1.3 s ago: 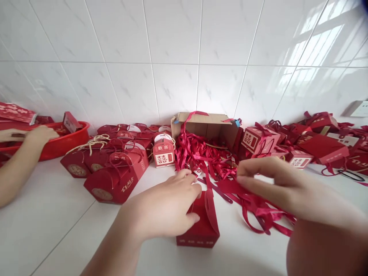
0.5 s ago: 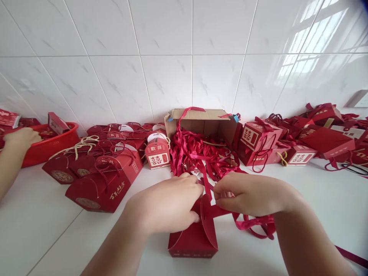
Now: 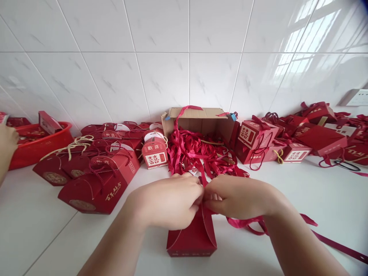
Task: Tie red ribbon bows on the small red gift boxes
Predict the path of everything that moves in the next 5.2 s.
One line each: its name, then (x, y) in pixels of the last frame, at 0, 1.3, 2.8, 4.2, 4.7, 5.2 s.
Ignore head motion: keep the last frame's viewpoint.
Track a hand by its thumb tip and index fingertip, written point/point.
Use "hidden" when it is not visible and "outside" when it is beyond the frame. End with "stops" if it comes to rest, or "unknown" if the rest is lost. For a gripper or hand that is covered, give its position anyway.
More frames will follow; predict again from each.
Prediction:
small square red gift box: (192, 233) (191, 210) (187, 214) (191, 215) (196, 209) (195, 210)
red satin ribbon: (231, 221) (210, 203) (202, 190) (194, 189) (196, 185) (195, 185)
left hand: (194, 206)/(190, 214) (174, 179)/(175, 179) (167, 187)/(172, 184) (173, 159)/(169, 130) (172, 194)/(174, 192) (171, 180)/(158, 180)
right hand: (215, 206)/(229, 209) (208, 165)/(215, 173) (193, 180)/(204, 187) (220, 227)/(215, 212) (225, 187)/(223, 190) (225, 191)/(230, 188)

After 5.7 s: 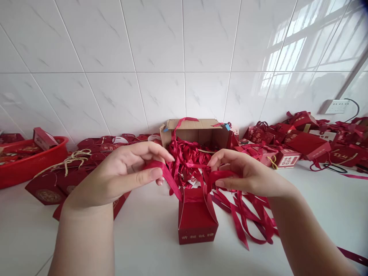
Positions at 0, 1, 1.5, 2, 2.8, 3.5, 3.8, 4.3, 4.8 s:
small square red gift box: (197, 217) (197, 217) (197, 217) (197, 217) (197, 217) (197, 222) (197, 224) (212, 238) (212, 229)
red satin ribbon: (194, 195) (193, 196) (193, 197) (193, 196) (194, 199) (196, 200) (197, 200) (210, 209) (210, 205)
left hand: (165, 167)/(171, 162) (156, 160)/(160, 154) (158, 136)/(157, 140) (167, 131)/(158, 152) (168, 134)/(165, 135) (176, 140)/(169, 131) (176, 141)/(170, 136) stops
right hand: (219, 183)/(214, 171) (230, 156)/(227, 148) (230, 151)/(236, 137) (225, 152)/(231, 151) (226, 152)/(227, 135) (238, 146)/(245, 128) (247, 143)/(258, 123) (248, 143)/(259, 124) (250, 147)/(256, 129)

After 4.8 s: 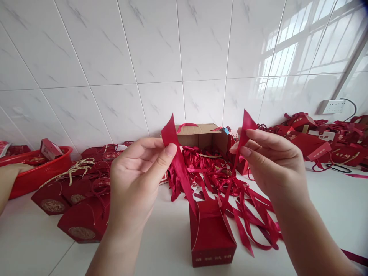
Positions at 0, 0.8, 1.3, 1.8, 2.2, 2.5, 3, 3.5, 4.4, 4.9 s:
small square red gift box: (212, 235) (212, 235) (212, 235) (212, 235) (212, 235) (212, 236) (222, 258) (224, 270) outside outside
red satin ribbon: (208, 207) (206, 207) (207, 206) (209, 205) (213, 205) (207, 213) (212, 218) (211, 222) (215, 239) (226, 235)
left hand: (175, 147)/(169, 144) (208, 178)/(196, 170) (200, 170)/(200, 166) (198, 162)/(200, 142) (167, 186)/(172, 166) (148, 224)/(155, 217) (201, 227)/(197, 211) (201, 223)/(192, 237) (198, 228)/(185, 230) (211, 216)/(197, 189)
right hand: (245, 151)/(248, 134) (215, 180)/(205, 182) (224, 174)/(205, 179) (226, 172)/(205, 169) (268, 195)/(259, 192) (287, 227)/(286, 231) (226, 210)/(227, 213) (222, 222)/(241, 239) (279, 259)/outside (249, 246)/(245, 235)

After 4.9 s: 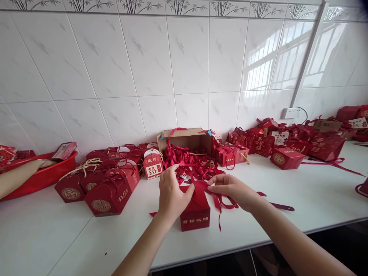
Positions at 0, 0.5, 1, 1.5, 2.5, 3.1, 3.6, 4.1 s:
small square red gift box: (195, 209) (195, 212) (194, 211) (191, 212) (188, 216) (188, 217) (189, 223) (192, 220)
red satin ribbon: (197, 188) (193, 188) (189, 191) (184, 192) (185, 189) (185, 193) (186, 196) (191, 193)
left hand: (191, 182)/(181, 165) (188, 190)/(185, 191) (184, 191)/(176, 190) (179, 189)/(171, 202) (182, 190)/(182, 192) (184, 193)/(181, 195) (186, 194)/(183, 194) (188, 195)/(189, 196)
right hand: (207, 188)/(208, 188) (194, 193)/(195, 197) (191, 195)/(192, 195) (189, 192)/(191, 193) (189, 190)/(190, 183) (186, 197)/(185, 197) (185, 197)/(189, 207) (190, 191)/(189, 200)

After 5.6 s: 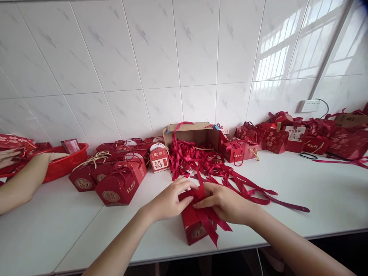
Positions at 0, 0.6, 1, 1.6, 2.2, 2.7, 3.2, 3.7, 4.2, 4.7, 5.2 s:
small square red gift box: (197, 219) (199, 218) (199, 218) (199, 218) (200, 222) (201, 222) (205, 220) (203, 221) (203, 221) (202, 226) (201, 229)
red satin ribbon: (201, 201) (201, 200) (201, 200) (202, 196) (205, 200) (205, 195) (209, 200) (209, 202) (208, 204) (207, 206) (207, 209)
left hand: (191, 197)/(198, 192) (196, 202)/(193, 202) (197, 203)/(190, 203) (199, 190)/(195, 197) (205, 199)/(198, 202) (202, 194)/(186, 203) (206, 199)/(190, 204) (205, 200)/(199, 208) (206, 199)/(203, 204) (207, 201)/(204, 207) (208, 208)/(191, 211)
right hand: (208, 203)/(191, 209) (211, 203)/(193, 208) (211, 203)/(193, 209) (206, 192)/(205, 185) (207, 188)/(211, 183) (207, 187)/(212, 186) (212, 186)/(220, 187) (221, 190)/(215, 185) (216, 204)/(218, 207) (212, 208)/(222, 211) (209, 206)/(221, 210)

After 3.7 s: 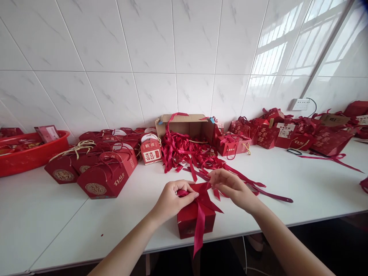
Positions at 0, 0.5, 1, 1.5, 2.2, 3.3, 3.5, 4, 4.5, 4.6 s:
small square red gift box: (195, 214) (195, 215) (194, 219) (193, 223) (196, 222) (206, 212) (248, 171) (264, 154) stops
red satin ribbon: (202, 195) (201, 198) (200, 199) (200, 203) (201, 205) (208, 197) (252, 158) (267, 145) stops
left hand: (198, 193)/(191, 201) (199, 192)/(195, 197) (200, 194)/(196, 200) (201, 201)/(183, 204) (202, 203)/(182, 203) (165, 207)/(169, 200) (167, 209)/(169, 203) (172, 211)/(170, 207) (112, 175)/(100, 173) (114, 174)/(100, 172)
right hand: (214, 183)/(209, 178) (209, 197)/(211, 200) (205, 201)/(215, 204) (202, 199)/(213, 203) (206, 185)/(213, 196) (223, 232)/(226, 186) (253, 188)/(268, 164) (252, 198)/(250, 188) (230, 214)/(223, 202) (234, 202)/(234, 184)

